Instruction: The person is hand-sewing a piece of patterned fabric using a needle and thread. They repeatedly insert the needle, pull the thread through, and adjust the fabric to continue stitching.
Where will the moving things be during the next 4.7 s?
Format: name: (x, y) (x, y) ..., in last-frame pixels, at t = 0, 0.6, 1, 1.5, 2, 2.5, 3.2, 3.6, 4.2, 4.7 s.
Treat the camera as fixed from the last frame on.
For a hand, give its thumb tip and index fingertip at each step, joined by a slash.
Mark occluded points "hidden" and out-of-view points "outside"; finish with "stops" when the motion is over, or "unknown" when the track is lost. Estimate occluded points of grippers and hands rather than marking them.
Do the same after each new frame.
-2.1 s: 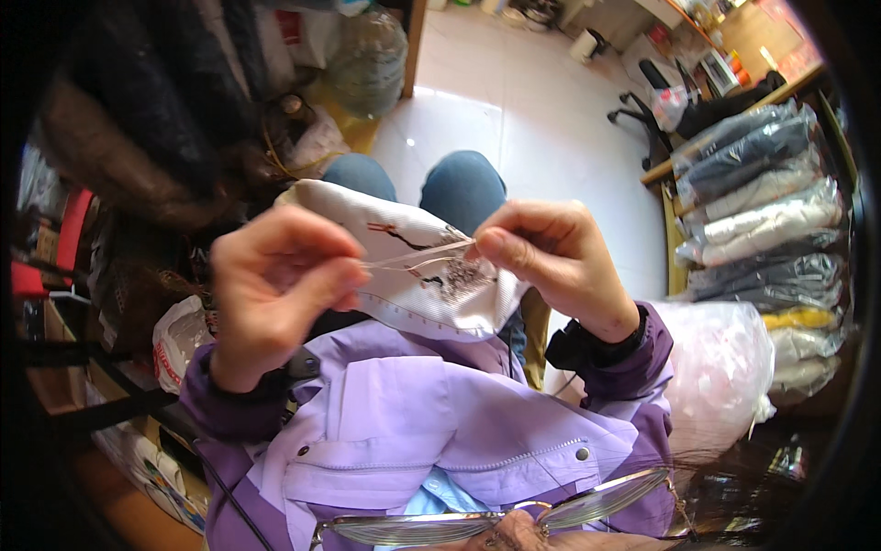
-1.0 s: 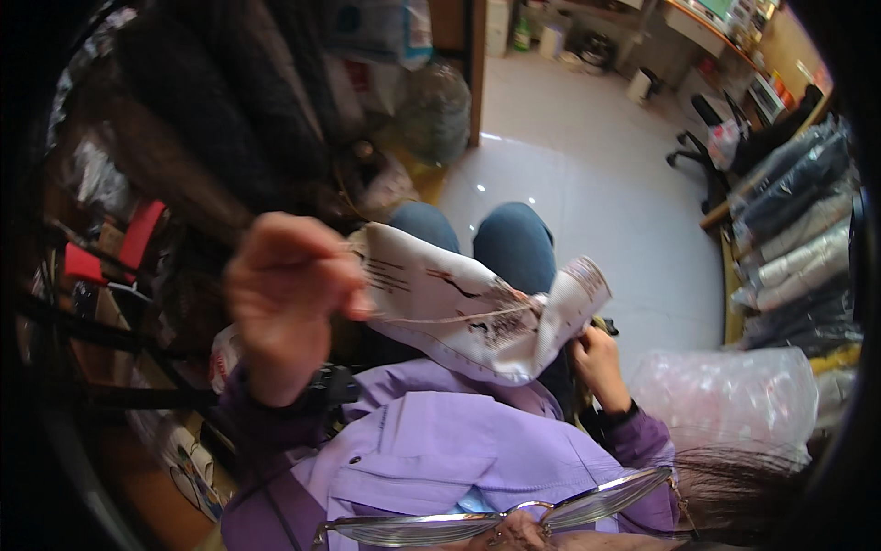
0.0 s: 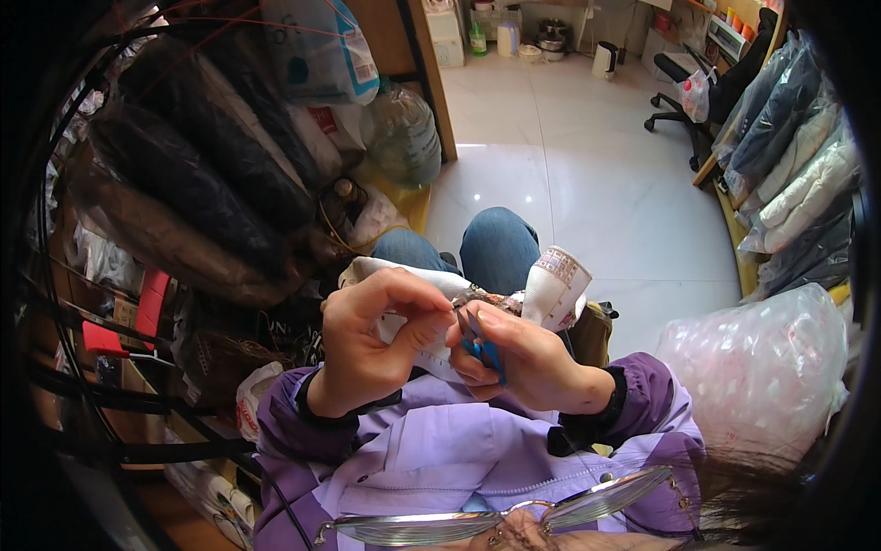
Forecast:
white cross-stitch fabric: (502, 303) (502, 303) (502, 303) (502, 303) (502, 303) (502, 303) (502, 303) (474, 323) (485, 321) (494, 298)
needle with beige thread: (453, 311) (454, 343) (451, 344) (438, 335) (430, 334) (466, 333) (369, 319) (220, 315) (467, 304) (487, 314)
blue thread snips: (480, 344) (494, 325) (511, 322) (597, 331) hidden hidden hidden hidden hidden hidden
left hand: (446, 320)/(435, 306) (449, 352)/(443, 346) (448, 354)/(439, 344) (435, 341)/(425, 329) (426, 331)/(418, 324) (457, 342)/(449, 332) (332, 313)/(333, 303) (243, 329)/(242, 316) (454, 306)/(455, 299) (450, 328)/(480, 305)
right hand: (485, 306)/(451, 344) (500, 292)/(475, 322) (519, 288)/(503, 321) (595, 308)/(588, 308) (582, 333)/(586, 330) (520, 360)/(531, 316) (530, 333)/(526, 332) (542, 359)/(528, 355) (506, 301)/(496, 295) (507, 317)/(503, 293)

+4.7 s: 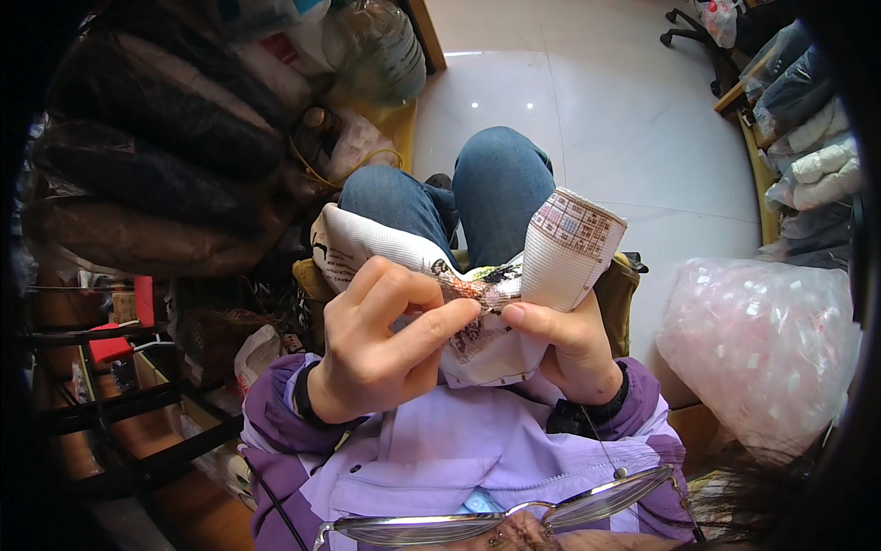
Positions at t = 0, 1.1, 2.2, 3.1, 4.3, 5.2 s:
white cross-stitch fabric: (489, 300) (486, 307) (481, 301) (485, 305) (510, 307) (467, 315)
needle with beige thread: (482, 306) (478, 312) (480, 319) (479, 325) (490, 287) (237, 136)
left hand: (431, 323)/(469, 300) (431, 339)/(472, 307) (450, 343)/(474, 323) (458, 336)/(462, 326) (477, 333)/(484, 317) (208, 140)/(223, 133)
right hand: (510, 309)/(505, 261) (508, 326)/(501, 260) (512, 314)/(501, 270) (508, 320)/(491, 276) (499, 333)/(486, 281) (494, 337)/(475, 285)

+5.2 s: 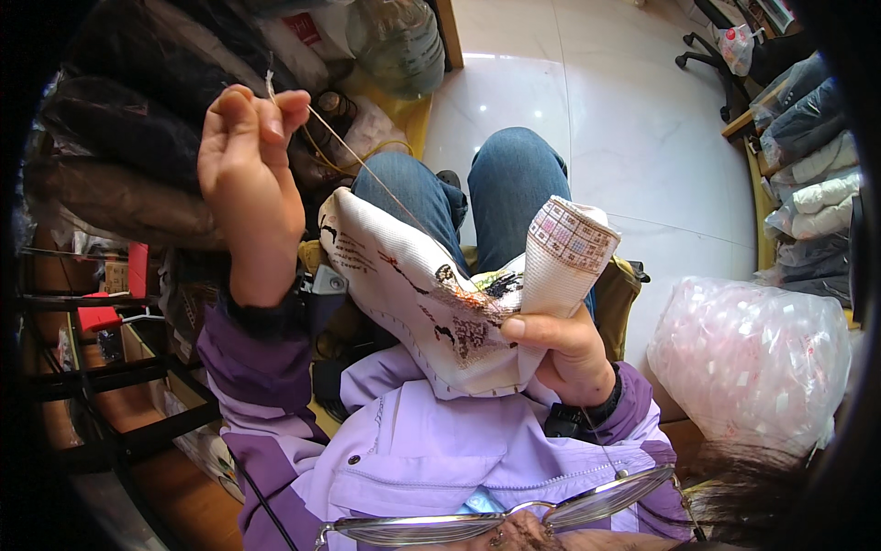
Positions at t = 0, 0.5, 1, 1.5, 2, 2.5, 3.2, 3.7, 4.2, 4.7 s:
white cross-stitch fabric: (482, 306) (494, 305) (493, 304) (493, 303) (493, 303) (490, 300) (489, 298) (488, 298) (529, 305) (494, 314)
needle with beige thread: (271, 99) (484, 304) (487, 307) (489, 311) (492, 317) (491, 316) (495, 330) (497, 327) (501, 304) (506, 277)
left hand: (239, 100)/(256, 94) (459, 309)/(478, 302) (456, 314)/(482, 306) (458, 317)/(482, 308) (449, 330)/(487, 312) (449, 338)/(490, 314) (480, 339)/(491, 342) (488, 329)/(480, 347) (508, 325)/(519, 292) (499, 281)/(488, 277)

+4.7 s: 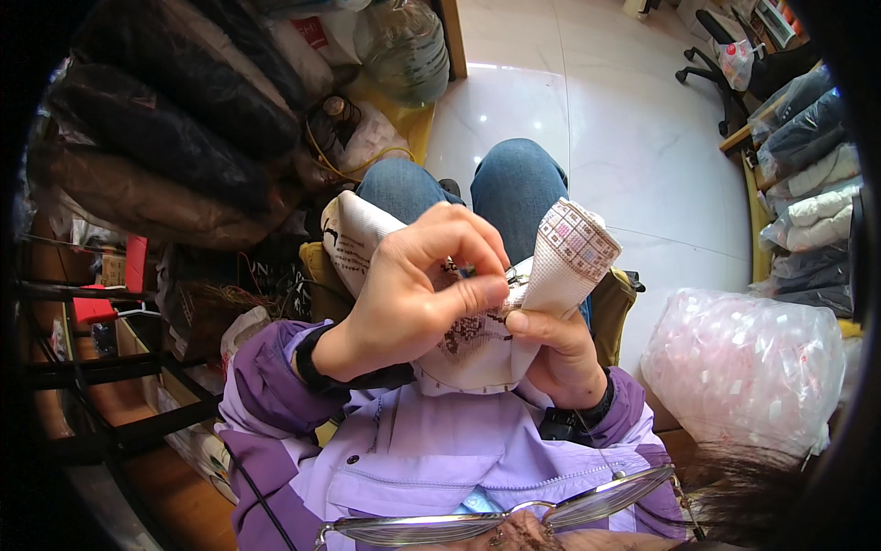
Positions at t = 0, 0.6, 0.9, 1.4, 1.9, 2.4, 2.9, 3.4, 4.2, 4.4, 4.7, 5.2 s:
white cross-stitch fabric: (496, 317) (481, 311) (486, 310) (492, 310) (493, 307) (497, 308) (476, 287) (478, 310) (500, 313) (515, 306) (494, 326) (488, 322)
needle with beige thread: (509, 280) (270, 130) (473, 302) (487, 317) (489, 311) (497, 307) hidden hidden (496, 304) (505, 315) (516, 286) (517, 286)
left hand: (503, 283)/(492, 279) (252, 134)/(260, 129) (432, 304)/(455, 294) (438, 333)/(483, 314) (446, 333)/(481, 308) (468, 318)/(484, 308) (541, 349)/(546, 326) (276, 123)/(297, 106) (448, 323)/(482, 303) (462, 323)/(492, 310) (468, 304)/(500, 279) (476, 297)/(511, 279)

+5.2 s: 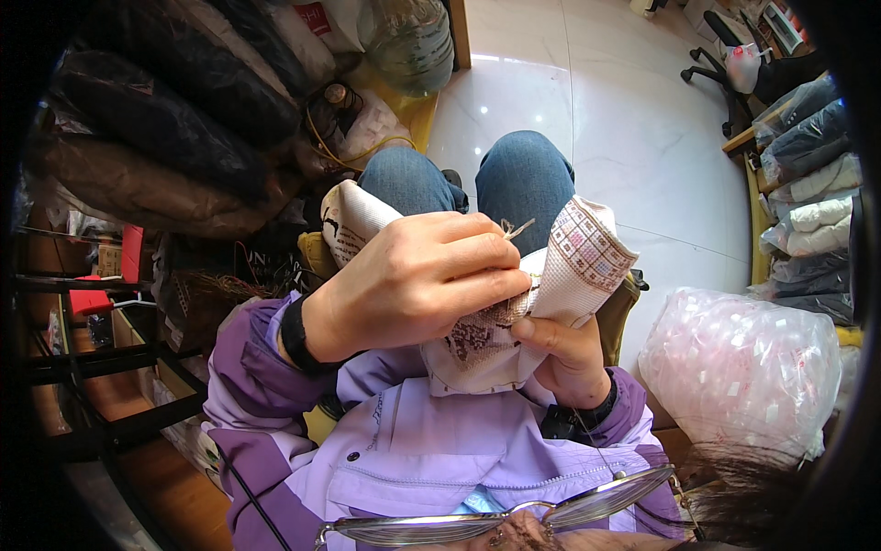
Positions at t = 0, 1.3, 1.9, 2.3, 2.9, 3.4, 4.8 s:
white cross-stitch fabric: (496, 320) (486, 302) (508, 305) (509, 306) (511, 307) (520, 304) (488, 303)
needle with beige thread: (529, 284) (173, 145) (503, 312) (501, 310) (503, 311) (510, 316) (498, 324)
left hand: (486, 294)/(523, 276) (177, 135)/(172, 141) (457, 316)/(493, 308) (459, 314)/(495, 303) (460, 318)/(500, 302) (465, 325)/(500, 306) (446, 372)/(441, 374)

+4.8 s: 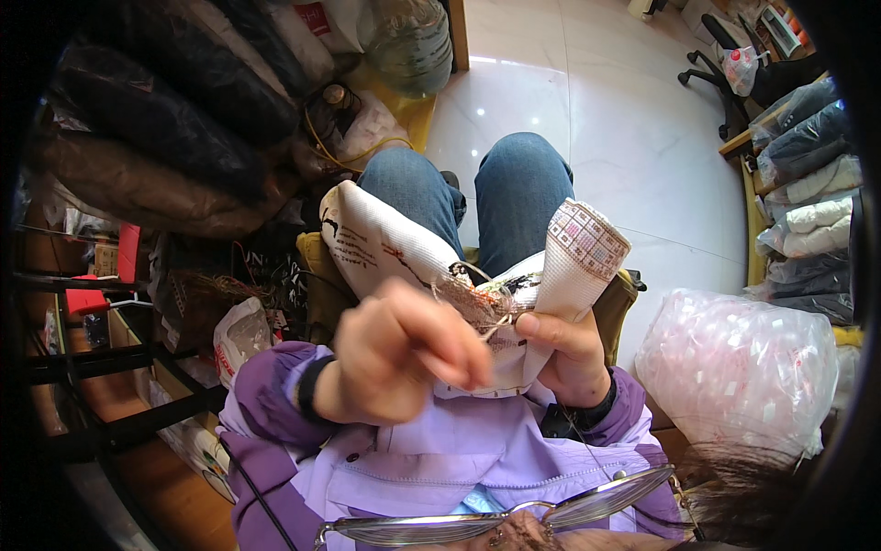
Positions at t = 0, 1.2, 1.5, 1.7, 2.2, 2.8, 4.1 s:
white cross-stitch fabric: (489, 303) (502, 309) (516, 307) (502, 315) (494, 326) (495, 313) (499, 307)
needle with beige thread: (501, 322) (492, 315) (506, 318) (500, 295) (523, 290) (488, 297) (495, 307)
left hand: (450, 370)/(445, 372) (445, 330)/(492, 307) (456, 327)/(490, 308) (454, 309)/(487, 290) (476, 305)/(513, 283) (458, 305)/(480, 290) (470, 309)/(485, 305)

